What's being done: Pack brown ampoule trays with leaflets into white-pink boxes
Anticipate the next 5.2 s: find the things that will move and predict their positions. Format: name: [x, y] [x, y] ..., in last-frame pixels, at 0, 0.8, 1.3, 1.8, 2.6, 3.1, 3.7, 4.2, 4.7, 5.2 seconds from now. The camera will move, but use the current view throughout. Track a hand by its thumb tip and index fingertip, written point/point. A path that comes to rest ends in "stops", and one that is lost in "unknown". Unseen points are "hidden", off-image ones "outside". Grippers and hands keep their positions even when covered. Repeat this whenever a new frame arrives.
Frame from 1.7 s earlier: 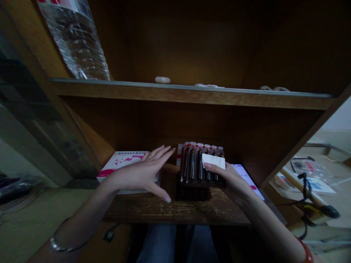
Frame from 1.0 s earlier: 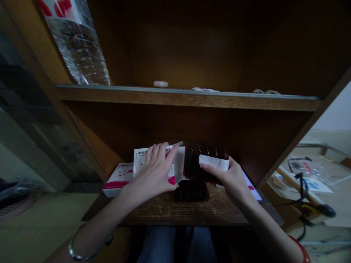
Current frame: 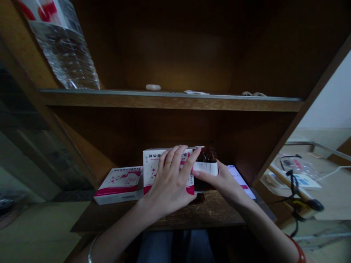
folded white leaflet: [206, 169] [199, 173] hidden hidden hidden hidden hidden hidden hidden hidden
white-pink medicine box: [168, 171] [164, 170] [172, 168] [171, 164] [184, 164] [187, 146] [183, 150] [181, 144] stops
brown ampoule tray: [199, 199] [199, 199] [199, 199] [199, 199] [199, 199] [199, 199] [199, 199] [183, 185] [183, 182] [182, 182]
left hand: [193, 184]/[198, 150] [189, 180]/[189, 144] [196, 180]/[197, 144] [193, 173]/[188, 148] [198, 174]/[201, 144] [181, 142]/[182, 138] [182, 146]/[182, 146] [183, 187]/[171, 175] [185, 193]/[171, 169] [185, 196]/[176, 175]
right hand: [194, 171]/[195, 158] [197, 165]/[214, 169] [198, 170]/[199, 180] [200, 170]/[214, 142] [196, 170]/[201, 147] [199, 143]/[195, 137] [190, 144]/[186, 144] [195, 188]/[193, 181] [195, 196]/[201, 181] [195, 191]/[194, 179]

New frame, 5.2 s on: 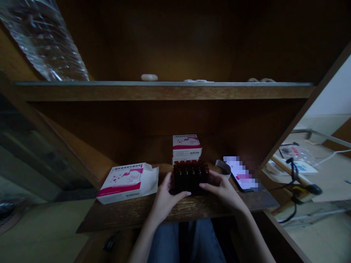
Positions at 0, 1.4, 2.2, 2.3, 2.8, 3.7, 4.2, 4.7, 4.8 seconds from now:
brown ampoule tray: [190, 178] [196, 158] hidden [196, 164] [200, 157] [199, 156] [195, 157] [177, 158] [177, 159]
left hand: [189, 190]/[179, 169] [176, 165]/[167, 147] [169, 152]/[176, 148] [179, 157]/[181, 151] [192, 170]/[181, 147] [182, 166]/[165, 148] [187, 159]/[179, 149] [174, 157]/[168, 151] [176, 158]/[170, 152]
right hand: [200, 184]/[198, 172] [211, 168]/[216, 139] [205, 162]/[204, 145] [204, 162]/[204, 145] [207, 165]/[213, 139] [215, 155]/[208, 140] [202, 166]/[205, 139] [224, 175]/[221, 174] [222, 173]/[219, 172]

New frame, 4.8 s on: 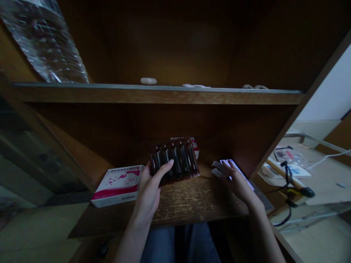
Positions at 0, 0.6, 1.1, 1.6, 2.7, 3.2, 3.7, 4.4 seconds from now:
brown ampoule tray: [174, 161] [181, 170] [183, 172] [183, 170] [189, 169] [192, 169] [196, 169] [190, 158]
folded white leaflet: [219, 169] [200, 167] [194, 170] [193, 171] [196, 172] [200, 171] [202, 171] [192, 168]
white-pink medicine box: [117, 186] [117, 186] [117, 186] [117, 186] [141, 175] [144, 173] [154, 175] [157, 175]
left hand: [174, 161]/[168, 155] [182, 169]/[174, 159] [183, 170]/[175, 161] [176, 166]/[172, 156] [161, 190]/[164, 156] [165, 185]/[173, 152] [177, 188]/[181, 155] [180, 184]/[178, 150]
right hand: [219, 176]/[216, 175] [196, 172]/[203, 169] [192, 168]/[192, 159] [184, 169]/[183, 164] [186, 170]/[191, 163] [190, 169]/[193, 161] [193, 168]/[194, 160] [204, 165]/[204, 155]

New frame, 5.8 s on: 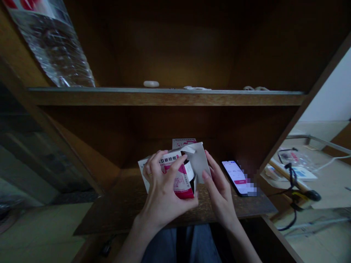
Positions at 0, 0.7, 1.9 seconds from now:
white-pink medicine box: [167, 175] [173, 175] [188, 139]
right hand: [203, 174]/[205, 154] [196, 181]/[195, 161] [205, 139]/[204, 133]

